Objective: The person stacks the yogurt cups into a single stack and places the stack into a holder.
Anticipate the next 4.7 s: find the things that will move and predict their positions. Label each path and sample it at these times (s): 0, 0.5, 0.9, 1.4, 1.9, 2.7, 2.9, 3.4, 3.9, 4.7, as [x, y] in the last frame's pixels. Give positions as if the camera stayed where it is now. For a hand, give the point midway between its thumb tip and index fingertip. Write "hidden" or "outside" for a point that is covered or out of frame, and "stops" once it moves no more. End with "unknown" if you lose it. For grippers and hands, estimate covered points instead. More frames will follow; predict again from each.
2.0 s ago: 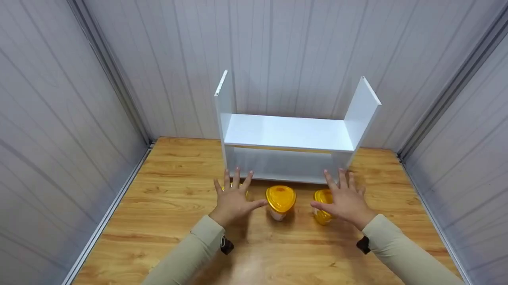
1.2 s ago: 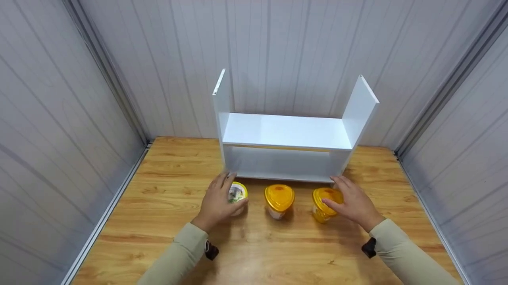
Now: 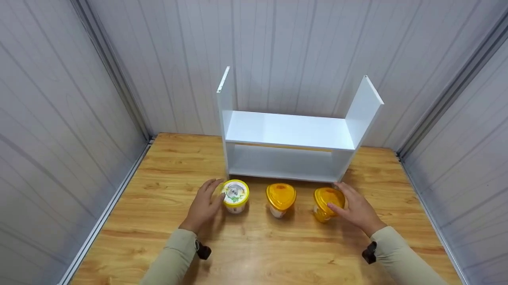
yellow yogurt cup with orange triangular lid: [327, 203] [327, 203] [327, 203] [327, 203] [327, 203] [327, 203] [327, 203] [327, 203] [329, 199] [327, 193]

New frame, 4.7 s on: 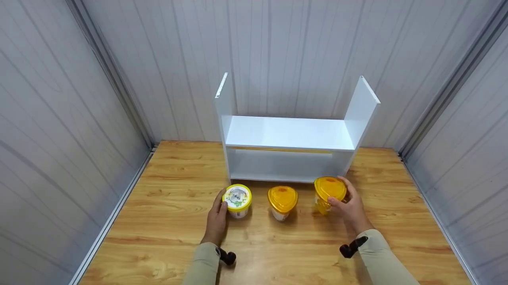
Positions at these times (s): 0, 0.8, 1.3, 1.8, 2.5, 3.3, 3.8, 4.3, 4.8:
yellow yogurt cup with orange triangular lid: [328, 194] [322, 185] [320, 182] [314, 179] [305, 176] [294, 173] [286, 173] [279, 172] [271, 173]
right hand: [331, 185] [325, 177] [322, 173] [316, 171] [307, 166] [296, 163] [288, 162] [280, 162] [274, 163]

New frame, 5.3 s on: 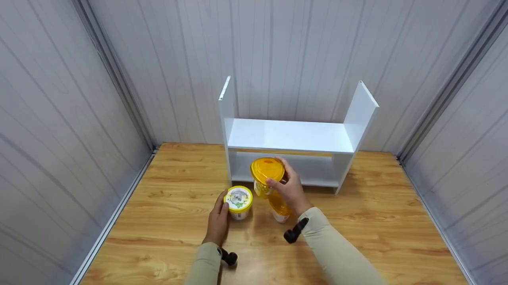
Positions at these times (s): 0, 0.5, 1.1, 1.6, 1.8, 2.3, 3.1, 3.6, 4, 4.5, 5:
yellow yogurt cup with orange triangular lid: [267, 176] [260, 178] [255, 181] [251, 182] [250, 183] [248, 184] [244, 186] [241, 187] [239, 187] stops
right hand: [268, 165] [262, 168] [257, 170] [251, 172] [250, 172] [248, 174] [245, 175] [242, 176] [239, 176] stops

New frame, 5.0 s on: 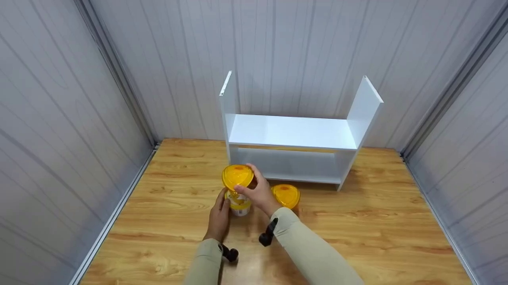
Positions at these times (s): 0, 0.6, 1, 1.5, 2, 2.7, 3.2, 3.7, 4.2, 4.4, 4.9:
right hand: [238, 172] [239, 172] [245, 168] [261, 163] [278, 170] [285, 181] [285, 188] [285, 191] stops

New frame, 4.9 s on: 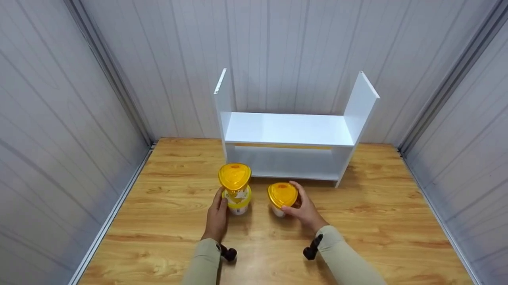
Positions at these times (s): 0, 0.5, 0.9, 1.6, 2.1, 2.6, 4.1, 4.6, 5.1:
white yogurt cup with orange triangular lid: [282, 199] [281, 198] [280, 199] [278, 193] [277, 188] [277, 185] [272, 176] [270, 173] [267, 171]
right hand: [284, 193] [283, 193] [283, 192] [281, 185] [280, 180] [280, 177] [276, 166] [276, 162] [273, 159]

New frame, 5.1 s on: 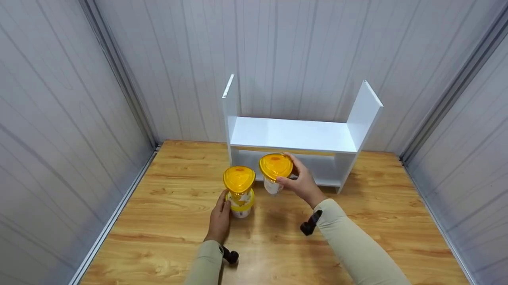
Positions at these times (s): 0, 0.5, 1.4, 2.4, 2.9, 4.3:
white yogurt cup with orange triangular lid: [275, 172] [273, 169] [271, 162] [262, 157] [255, 156] [241, 158]
right hand: [277, 163] [275, 160] [274, 152] [262, 146] [256, 145] [241, 147]

